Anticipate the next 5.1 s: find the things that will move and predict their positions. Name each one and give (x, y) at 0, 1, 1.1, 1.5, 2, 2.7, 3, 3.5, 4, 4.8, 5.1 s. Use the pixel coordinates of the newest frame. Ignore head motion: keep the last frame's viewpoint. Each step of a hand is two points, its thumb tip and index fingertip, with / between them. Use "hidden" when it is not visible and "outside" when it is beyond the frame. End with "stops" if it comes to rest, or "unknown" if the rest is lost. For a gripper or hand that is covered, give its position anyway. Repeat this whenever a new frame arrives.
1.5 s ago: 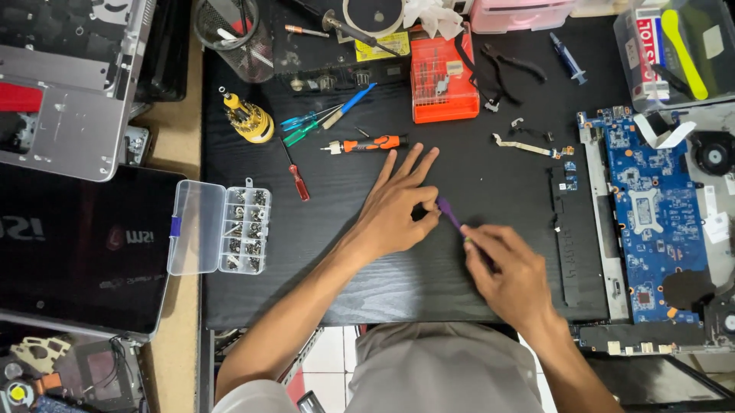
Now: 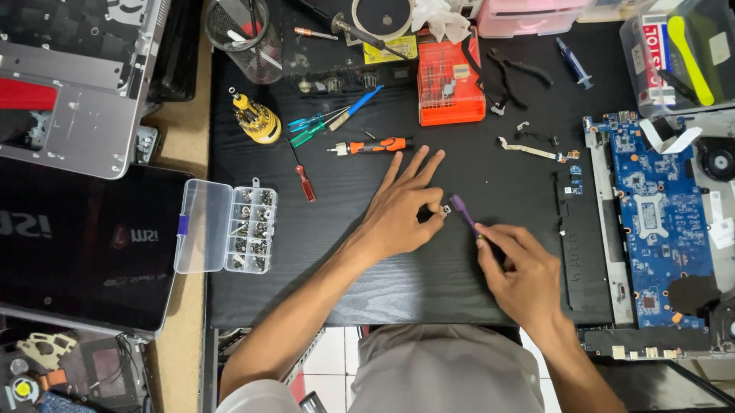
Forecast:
right hand: (483, 243)/(476, 230) (478, 248)/(472, 235) (477, 247)/(469, 233) (481, 243)/(476, 229) (480, 247)/(475, 228) (482, 241)/(481, 221) (486, 238)/(487, 220) (491, 235)/(491, 220) (491, 237)/(491, 222) (487, 243)/(487, 226) (477, 246)/(472, 231)

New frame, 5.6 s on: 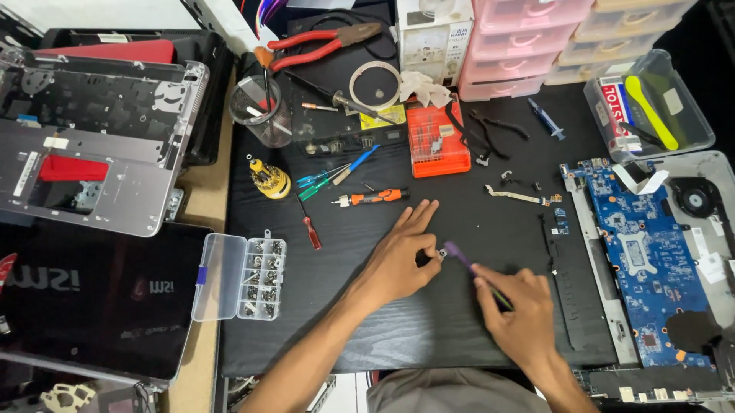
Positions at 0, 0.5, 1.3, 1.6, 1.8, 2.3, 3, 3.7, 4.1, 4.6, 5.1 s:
purple toothbrush: (478, 274) (478, 274) (481, 272) (474, 278) (480, 276) (481, 275) (474, 277) (490, 269) (480, 272) (479, 271) (496, 262)
small silver metal part: (442, 252) (442, 252) (439, 251) (440, 255) (441, 253) (440, 253) (453, 244) stops
left hand: (439, 259)/(421, 267) (440, 259)/(423, 265) (441, 259)/(430, 254) (437, 257)/(432, 256) (436, 255)/(432, 259) (438, 254)/(428, 261) (442, 256)/(428, 265) (448, 258)/(450, 243) (450, 258)/(447, 250) (451, 262)/(452, 244) (452, 261)/(453, 244)
right hand: (479, 283)/(474, 269) (478, 282)/(476, 266) (485, 282)/(480, 267) (478, 286)/(471, 274) (484, 283)/(480, 272) (485, 282)/(481, 273) (478, 285)/(473, 273) (493, 276)/(489, 263) (482, 280)/(478, 265) (487, 278)/(483, 262) (499, 271)/(496, 257)

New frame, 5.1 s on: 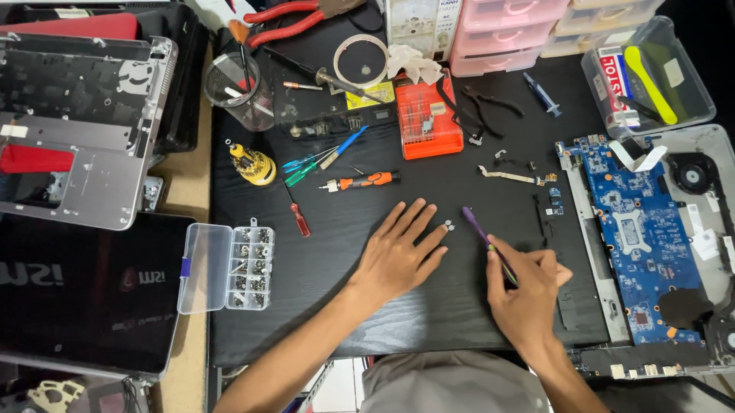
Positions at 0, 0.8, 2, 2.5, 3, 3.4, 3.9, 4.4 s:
purple toothbrush: (489, 244) (484, 248) (485, 248) (477, 253) (474, 256) (472, 255) (481, 252) (484, 248)
left hand: (444, 245)/(445, 228) (445, 244)/(443, 229) (428, 246)/(443, 229) (429, 243)/(443, 228) (431, 244)/(440, 233) stops
right hand: (492, 254)/(490, 239) (487, 256)/(485, 242) (488, 255)/(485, 242) (478, 261)/(476, 249) (474, 264)/(473, 252) (475, 263)/(471, 249) (480, 258)/(480, 248) (488, 256)/(484, 247)

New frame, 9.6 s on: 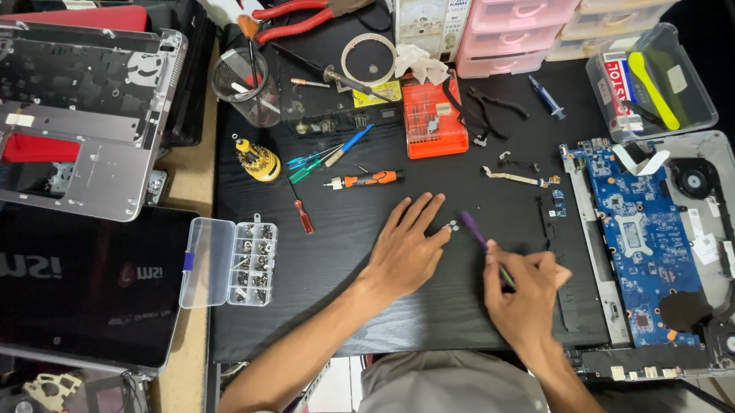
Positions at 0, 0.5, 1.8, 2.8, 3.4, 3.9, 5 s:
purple toothbrush: (489, 250) (491, 248) (498, 247) (480, 259) (469, 271) (452, 272) (457, 265)
left hand: (435, 244)/(444, 236) (434, 245)/(445, 235) (438, 236)/(443, 227) (442, 235)/(442, 238) (443, 238)/(430, 214) (444, 240)/(432, 207) (443, 242)/(436, 202)
right hand: (491, 258)/(488, 250) (492, 258)/(490, 249) (499, 257)/(497, 243) (483, 265)/(478, 255) (472, 284)/(471, 285) (449, 281)/(457, 286) (453, 273)/(462, 277)

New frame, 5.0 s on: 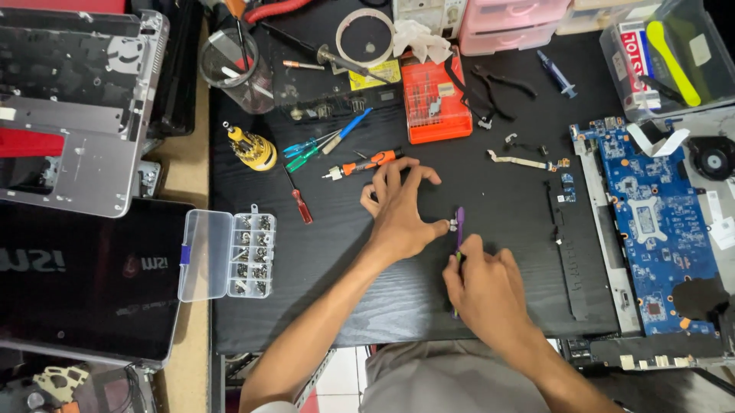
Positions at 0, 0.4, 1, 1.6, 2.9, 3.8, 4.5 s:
left hand: (445, 230)/(437, 189) (445, 229)/(437, 188) (445, 228)/(437, 188) (445, 230)/(436, 189) (447, 228)/(454, 181) stops
right hand: (456, 262)/(465, 265) (453, 275)/(463, 280) (450, 264)/(459, 262) (455, 274)/(463, 274) (458, 275)/(468, 281) (452, 269)/(456, 267) (453, 263)/(462, 262)

